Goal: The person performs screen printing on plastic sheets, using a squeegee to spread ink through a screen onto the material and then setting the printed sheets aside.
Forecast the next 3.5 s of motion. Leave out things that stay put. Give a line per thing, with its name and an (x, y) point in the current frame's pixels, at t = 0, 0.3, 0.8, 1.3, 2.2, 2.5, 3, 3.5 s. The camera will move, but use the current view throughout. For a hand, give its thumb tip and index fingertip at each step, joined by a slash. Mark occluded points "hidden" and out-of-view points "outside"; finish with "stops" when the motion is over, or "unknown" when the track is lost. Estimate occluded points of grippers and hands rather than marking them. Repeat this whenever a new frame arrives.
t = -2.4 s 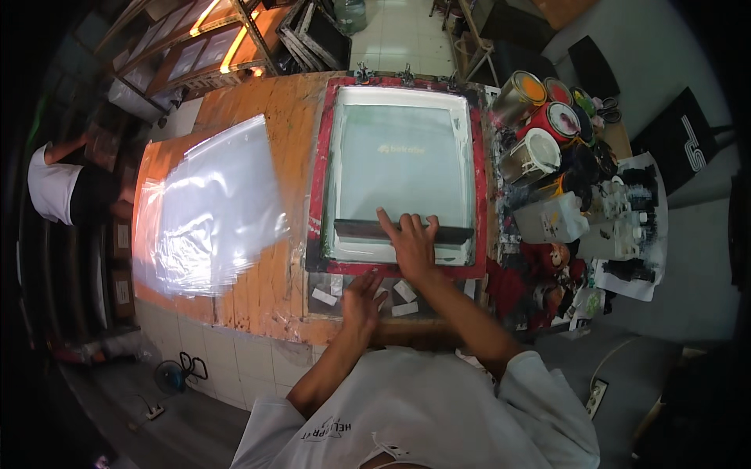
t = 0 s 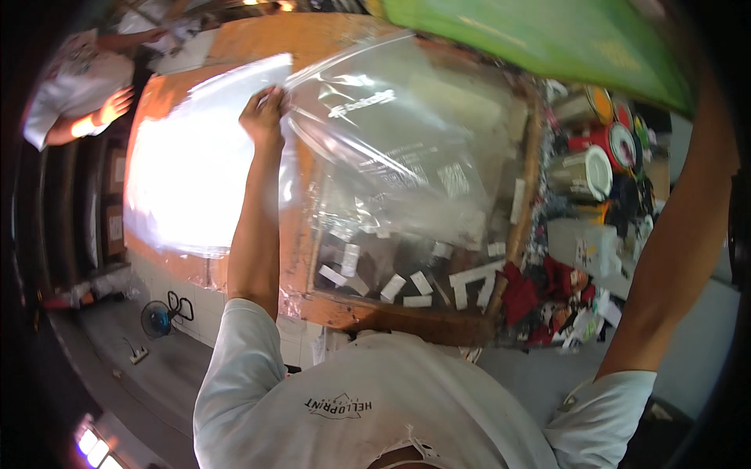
red screen printing frame with green mesh: (552, 41) (509, 5) (516, 11) (538, 30) (553, 55) (527, 159) (439, 152) (436, 151)
long dark squeegee: hidden outside hidden hidden hidden (534, 145) (433, 227) (446, 145)
clear plastic sheet: (381, 147) (231, 153) (231, 153) (231, 153) hidden hidden hidden hidden
clear plastic sheet: hidden hidden (348, 146) (431, 150) (427, 158) (436, 217) hidden hidden
left hand: (279, 88)/(275, 87) (160, 155)/(148, 160) (414, 194)/(411, 167) (457, 216)/(456, 183) (442, 231)/(442, 201) (431, 255)/(419, 211) (377, 247)/(383, 247) (377, 258)/(382, 250)

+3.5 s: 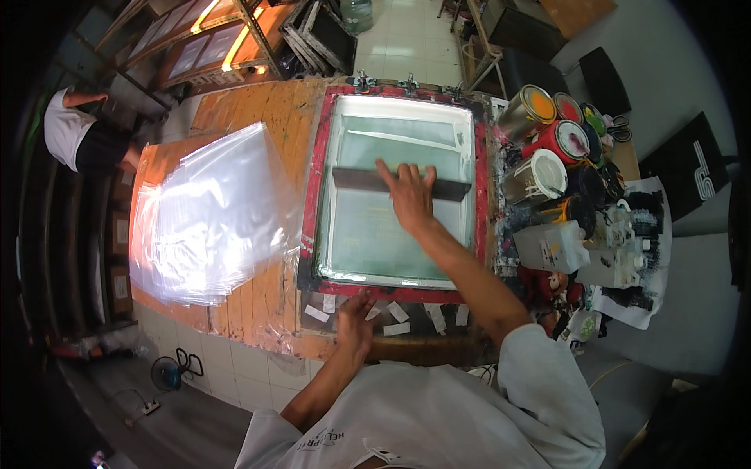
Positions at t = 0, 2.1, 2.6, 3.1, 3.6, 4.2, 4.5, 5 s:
red screen printing frame with green mesh: (395, 191) (436, 71) (410, 52) (411, 69) (415, 83) (413, 94) (405, 182) (395, 192)
long dark squeegee: (401, 184) hidden outside hidden hidden hidden (406, 247) (405, 109)
clear plastic sheet: hidden (339, 194) (168, 111) stops
clear plastic sheet: hidden hidden (242, 204) (396, 192) (392, 199) (382, 197) hidden hidden
left hand: (355, 294)/(361, 288) (246, 167)/(245, 165) (260, 219)/(247, 202) (443, 249)/(441, 216) (410, 263)/(400, 236) (415, 262)/(406, 232) (340, 314)/(350, 290) (359, 300)/(359, 302)
right hand: (398, 187)/(380, 161) outside outside outside/(433, 5) outside/(431, 13) outside/(418, 40) (387, 253)/(380, 220) (406, 113)/(386, 89)

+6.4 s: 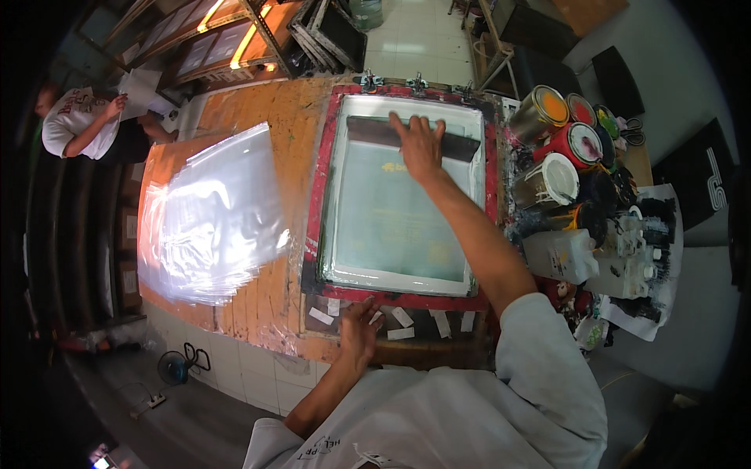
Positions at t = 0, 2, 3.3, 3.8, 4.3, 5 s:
red screen printing frame with green mesh: (402, 193) hidden (411, 55) (409, 73) (420, 80) (427, 94)
long dark squeegee: (413, 138) hidden outside hidden hidden hidden
clear plastic sheet: hidden (319, 192) (173, 89) stops
clear plastic sheet: hidden hidden (229, 216) (395, 195) (401, 199) (393, 199)
left hand: (361, 302)/(367, 297) (222, 178)/(219, 178) (280, 222)/(269, 203) (433, 244)/(431, 212) (416, 266)/(409, 238) (418, 265)/(409, 235)

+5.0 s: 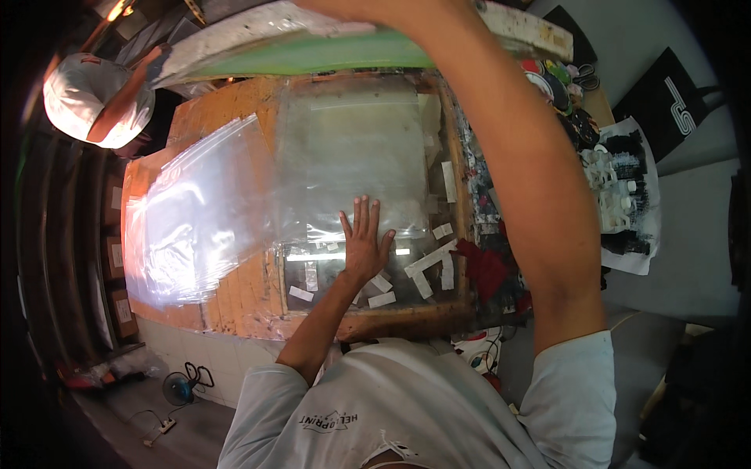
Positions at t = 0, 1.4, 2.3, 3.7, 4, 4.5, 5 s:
red screen printing frame with green mesh: (346, 45) (365, 164) (336, 122) (319, 24) (306, 26) (308, 32) (334, 36)
long dark squeegee: hidden (367, 118) (360, 158) hidden hidden hidden hidden
clear plastic sheet: (354, 170) hidden hidden (185, 205) stops
clear plastic sheet: hidden hidden hidden hidden hidden (224, 192) (347, 166)
left hand: (389, 231)/(375, 202) (340, 274)/(341, 273) (296, 230)/(296, 205) (216, 183)/(191, 179) (447, 218)/(447, 210) (336, 240)/(322, 213) (393, 208)/(384, 177)
right hand: outside (363, 122)/(344, 97) (332, 176)/(328, 116) outside outside outside outside

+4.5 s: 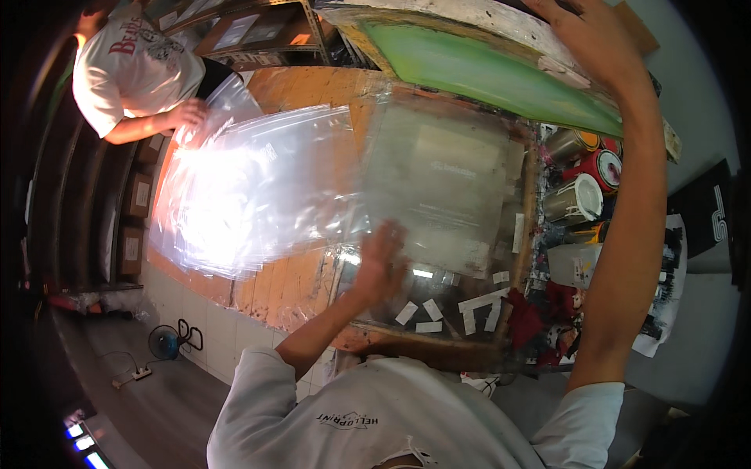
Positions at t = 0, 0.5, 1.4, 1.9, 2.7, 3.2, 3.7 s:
red screen printing frame with green mesh: (493, 68) (505, 80) (515, 93) (469, 186) (446, 192) stops
long dark squeegee: hidden hidden hidden (471, 244) (454, 187) (439, 265) (459, 150)
clear plastic sheet: (299, 176) (438, 191) (459, 204) hidden hidden hidden hidden
left hand: (401, 259)/(397, 228) (459, 242)/(460, 210) (450, 265)/(450, 239) (389, 299)/(401, 281) (402, 294)/(400, 291) (391, 285)/(399, 278) (389, 292)/(396, 288)
right hand: outside/(541, 16) outside/(533, 7) (529, 0)/(535, 24) (454, 237)/(454, 203) (452, 195)/(436, 167) (438, 266)/(424, 238) (451, 155)/(444, 126)

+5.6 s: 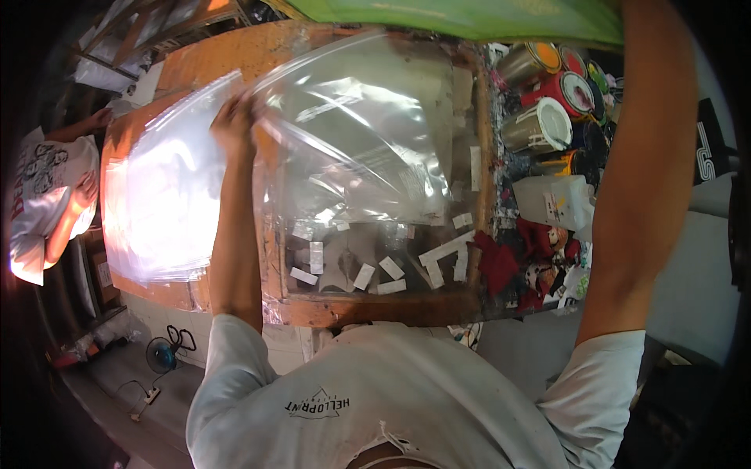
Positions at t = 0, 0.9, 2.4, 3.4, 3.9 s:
red screen printing frame with green mesh: hidden outside (432, 116) (384, 134) (386, 137)
long dark squeegee: hidden hidden (441, 112) (392, 120) (392, 143)
clear plastic sheet: (352, 131) (159, 27) stops
clear plastic sheet: hidden (348, 136) (373, 200) hidden hidden
left hand: (245, 96)/(243, 93) (411, 180)/(411, 149) (378, 239)/(360, 201) (345, 249)/(348, 244) (342, 252)/(346, 256)

